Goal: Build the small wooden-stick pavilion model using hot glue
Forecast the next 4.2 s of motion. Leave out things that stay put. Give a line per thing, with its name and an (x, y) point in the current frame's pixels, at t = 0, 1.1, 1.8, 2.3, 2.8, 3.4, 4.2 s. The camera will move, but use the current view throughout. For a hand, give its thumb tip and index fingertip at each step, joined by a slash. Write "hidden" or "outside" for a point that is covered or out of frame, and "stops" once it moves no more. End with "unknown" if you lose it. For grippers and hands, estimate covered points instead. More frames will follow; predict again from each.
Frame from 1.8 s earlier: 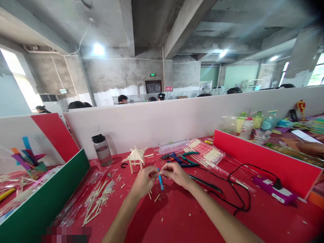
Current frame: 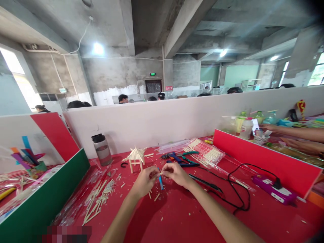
small wooden stick piece: (159, 174) (159, 172) (155, 177) (156, 182) (155, 179) (157, 177) (157, 176)
left hand: (146, 172)/(146, 176) (143, 171)/(145, 172) (137, 175)/(141, 177) (139, 181)/(140, 184) (137, 175)/(140, 178) (135, 180)/(140, 179) (135, 176)/(138, 176)
right hand: (146, 171)/(148, 173) (146, 168)/(147, 171) (142, 174)/(142, 177) (145, 180)/(143, 181) (141, 177)/(141, 178) (143, 174)/(142, 175) (144, 173)/(142, 174)

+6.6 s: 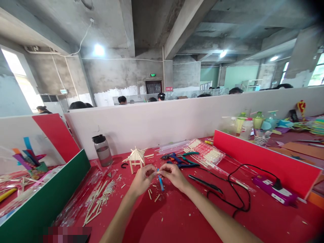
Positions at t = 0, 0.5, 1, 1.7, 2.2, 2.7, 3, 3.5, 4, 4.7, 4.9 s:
small wooden stick piece: (158, 172) (158, 172) (158, 174) (157, 176) (156, 176) (155, 182) (156, 181) (156, 180) stops
left hand: (142, 171)/(143, 174) (142, 170)/(142, 174) (140, 173)/(144, 175) (141, 173)/(143, 175) (139, 174)/(141, 176) (139, 178)/(140, 181) (137, 179)/(139, 182) (137, 182)/(139, 184) (138, 178)/(140, 181) (139, 176)/(139, 178) (139, 175)/(140, 177)
right hand: (145, 170)/(145, 171) (144, 170)/(145, 172) (144, 172)/(146, 174) (144, 172)/(146, 174) (142, 173)/(143, 176) (142, 178)/(142, 180) stops

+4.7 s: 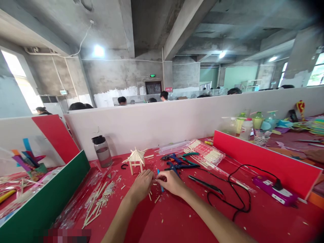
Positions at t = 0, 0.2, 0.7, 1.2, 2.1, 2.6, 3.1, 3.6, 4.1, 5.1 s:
small wooden stick piece: (155, 180) (155, 179) (157, 175) (158, 173) (157, 173) stops
left hand: (139, 177)/(139, 179) (139, 176)/(140, 178) (141, 174)/(142, 174) (141, 173)/(145, 170) (142, 171)/(143, 174) (142, 172)/(142, 175) (141, 173)/(142, 176) stops
right hand: (143, 178)/(141, 180) (143, 178)/(142, 180) (144, 174)/(143, 176) stops

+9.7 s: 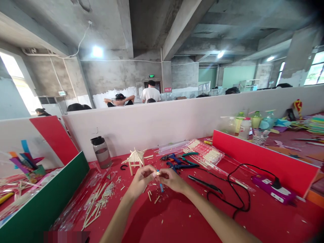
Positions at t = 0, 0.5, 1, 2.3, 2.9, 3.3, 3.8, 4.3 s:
left hand: (144, 171)/(143, 174) (144, 173)/(144, 175) (144, 172)/(144, 175) (142, 175)/(142, 179) (141, 176)/(141, 179) (142, 175)/(143, 177) (138, 180)/(140, 181) unknown
right hand: (141, 177)/(144, 180) (147, 170)/(147, 173) (147, 170)/(147, 173) (144, 175)/(145, 176) (143, 175)/(144, 178) (144, 172)/(145, 176) (144, 173)/(145, 176) (143, 175)/(143, 179)

